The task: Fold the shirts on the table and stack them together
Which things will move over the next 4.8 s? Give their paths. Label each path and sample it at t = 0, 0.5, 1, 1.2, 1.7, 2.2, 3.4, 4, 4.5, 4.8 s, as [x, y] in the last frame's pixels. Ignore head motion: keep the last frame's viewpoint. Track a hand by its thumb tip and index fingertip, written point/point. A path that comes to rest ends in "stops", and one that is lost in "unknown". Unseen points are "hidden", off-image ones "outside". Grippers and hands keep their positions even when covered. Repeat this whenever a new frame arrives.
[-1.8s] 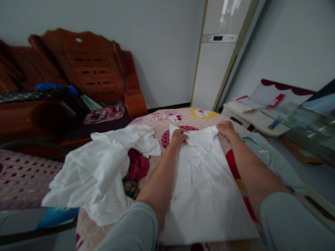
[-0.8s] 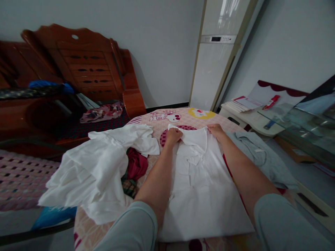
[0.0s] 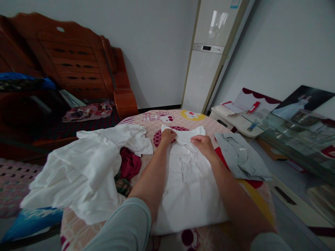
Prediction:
left hand: [174, 136]/[175, 136] [173, 135]/[175, 136] [173, 135]/[174, 134] [173, 135]/[174, 135] [188, 133]/[188, 133] [192, 145]/[195, 144] [188, 116]/[189, 115] [176, 191]/[178, 182] [176, 192]/[175, 186] [174, 181]/[175, 180]
right hand: [192, 141]/[190, 140] [188, 148]/[186, 148] [190, 147]/[187, 150] [186, 151]/[185, 155] [186, 150]/[185, 155] [195, 141]/[194, 149] [185, 152]/[186, 153] [206, 177]/[201, 171] [213, 187]/[215, 184] [219, 179]/[220, 176]

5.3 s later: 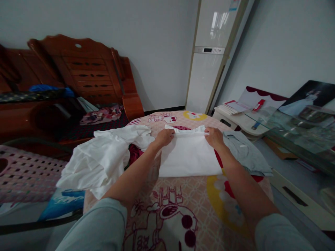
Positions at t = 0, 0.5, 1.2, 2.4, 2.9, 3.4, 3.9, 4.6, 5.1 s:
plain white T-shirt: [188, 152] [187, 148] [187, 148] [188, 148] [188, 149] [188, 148] [187, 146] [186, 161] [186, 160]
left hand: [172, 136]/[174, 134] [174, 131]/[175, 130] [178, 142]/[180, 136] [172, 158]/[171, 146] [168, 160]/[170, 149] [174, 167]/[181, 158] [173, 165]/[184, 159] [169, 158]/[172, 154] [165, 141]/[164, 139]
right hand: [208, 135]/[204, 133] [203, 129]/[200, 128] [200, 141]/[198, 137] [215, 162]/[211, 151] [214, 162]/[212, 153] [213, 160]/[208, 158] [206, 162]/[201, 161] [201, 165]/[205, 170] [205, 141]/[205, 140]

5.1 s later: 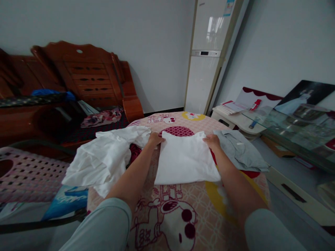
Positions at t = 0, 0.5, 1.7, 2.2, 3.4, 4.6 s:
plain white T-shirt: [185, 159] [186, 160] [187, 165] [188, 166] stops
left hand: [164, 141]/[164, 139] [166, 139]/[163, 137] [161, 154]/[163, 153] [166, 153]/[165, 154] [187, 167]/[192, 154] [187, 167]/[193, 158]
right hand: [203, 140]/[204, 139] [201, 139]/[203, 137] [215, 153]/[214, 153] [214, 155]/[212, 155] [192, 161]/[188, 153] [194, 157]/[191, 149]

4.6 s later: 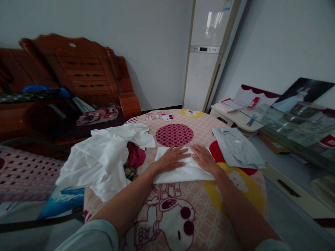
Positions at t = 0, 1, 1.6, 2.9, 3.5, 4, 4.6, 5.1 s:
left hand: [185, 165]/[191, 156] [185, 165]/[191, 155] [184, 164]/[192, 156] [185, 165]/[192, 157] [179, 154]/[181, 147] [178, 157]/[180, 147] [178, 156]/[179, 148] [172, 149]/[174, 144]
right hand: [193, 155]/[189, 146] [189, 160]/[189, 148] [190, 158]/[190, 145] [194, 156]/[194, 147] [194, 156]/[194, 147] [194, 156]/[194, 146] [194, 155]/[194, 147] [201, 150]/[199, 144]

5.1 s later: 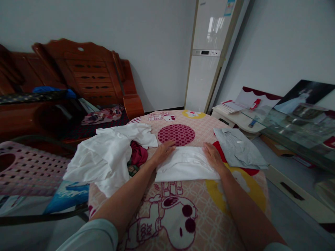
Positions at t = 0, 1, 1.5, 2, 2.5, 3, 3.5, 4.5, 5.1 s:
plain white T-shirt: [187, 164] [188, 162] [188, 161] [214, 140] [245, 139] [242, 144] [241, 149] stops
plain white shirt: [133, 133] [133, 133] [133, 133] [133, 133] [133, 133] [133, 133] [133, 133] [138, 135] [166, 144]
white shirt with printed graphic: [102, 160] [102, 160] [102, 160] [102, 160] [102, 160] [102, 160] [102, 160] [109, 148] [124, 153]
left hand: [174, 148]/[176, 143] [167, 153]/[162, 154] [166, 152]/[161, 154] [194, 123]/[195, 121] [226, 122]/[232, 122] [221, 138]/[223, 136] [173, 142]/[174, 137] [163, 139]/[165, 141] [187, 155]/[191, 156]
right hand: [203, 149]/[201, 144] [208, 147]/[208, 146] [207, 150]/[208, 149] [233, 141]/[239, 134] [259, 145]/[257, 142] [245, 149]/[245, 147] [201, 151]/[200, 152] [200, 149]/[197, 148] [187, 156]/[182, 147]

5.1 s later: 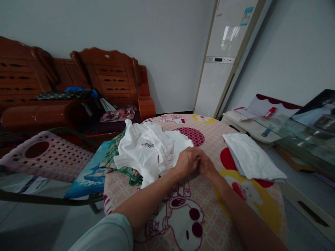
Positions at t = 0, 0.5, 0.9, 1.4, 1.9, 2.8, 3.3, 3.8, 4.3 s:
plain white shirt: [175, 145] [201, 150] [200, 151] [201, 151] [192, 148] [195, 149] [198, 151] [195, 153] [195, 155]
left hand: [197, 158]/[200, 159] [167, 150]/[168, 149] [172, 145]/[173, 142] [178, 141]/[182, 142] [151, 135]/[155, 134] [168, 147]/[173, 133] [163, 132]/[162, 135] [168, 132]/[166, 135] [168, 134]/[167, 137]
right hand: [197, 160]/[192, 150] [225, 150]/[223, 145] [224, 151]/[220, 147] [225, 152]/[221, 146] [227, 153]/[225, 146] [222, 153]/[219, 144] [241, 148]/[236, 144] [237, 147]/[238, 145] [198, 162]/[198, 164]

